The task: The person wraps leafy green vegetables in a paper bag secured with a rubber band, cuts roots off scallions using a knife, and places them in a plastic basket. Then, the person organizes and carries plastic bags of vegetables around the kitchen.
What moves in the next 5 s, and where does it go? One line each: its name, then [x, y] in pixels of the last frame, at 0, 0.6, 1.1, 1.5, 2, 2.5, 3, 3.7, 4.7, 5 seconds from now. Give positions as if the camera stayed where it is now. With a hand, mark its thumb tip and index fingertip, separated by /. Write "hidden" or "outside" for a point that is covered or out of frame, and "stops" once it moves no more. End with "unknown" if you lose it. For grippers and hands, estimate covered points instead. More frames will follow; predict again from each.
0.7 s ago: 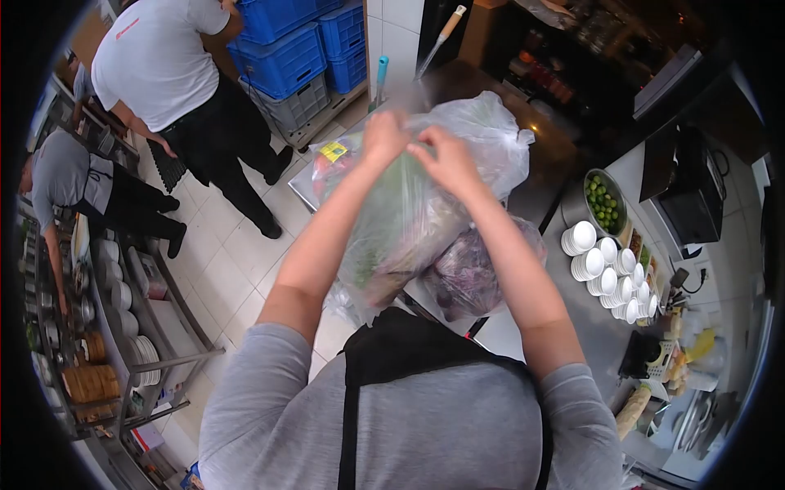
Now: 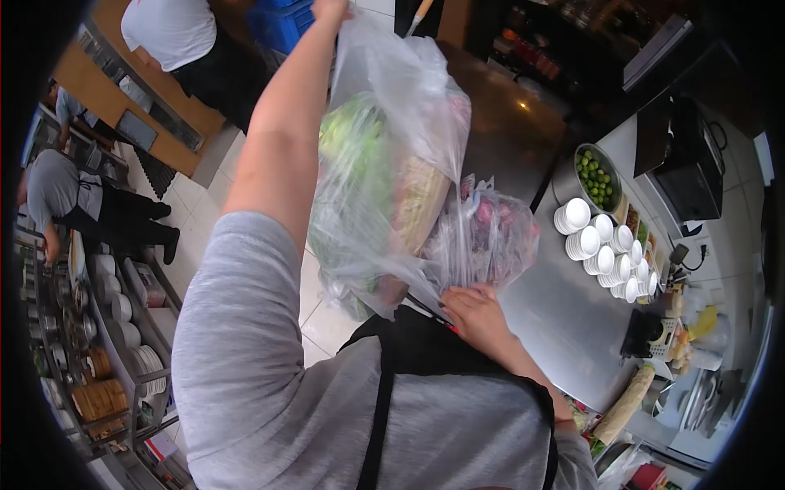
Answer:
large translucent plastic bag of vegetables: [386, 178] [395, 181] [392, 169] [388, 177] [399, 177] [404, 178] [409, 171] [392, 183] [412, 183] [417, 196]
leafy greens wrapped in pink plastic: [420, 196] [422, 174] [407, 187] [420, 202] [420, 202] [420, 202] [420, 202] [420, 202] [417, 190] [366, 182]
left hand: [346, 6]/[340, 2] [338, 215]/[326, 161] [324, 191]/[300, 155] [377, 175]/[374, 175] [389, 182]/[372, 189] [411, 189]/[384, 202] [375, 163]/[373, 119] [296, 252]/[286, 242] [377, 216]/[357, 171] [300, 207]/[293, 167]
right hand: [453, 305]/[450, 299] [515, 112]/[532, 95] [398, 169]/[404, 164] [390, 172]/[400, 167] [401, 163]/[404, 145] [434, 141]/[435, 132] [476, 120]/[472, 110] [530, 94]/[524, 93] [536, 148]/[538, 153] [544, 149]/[535, 158]

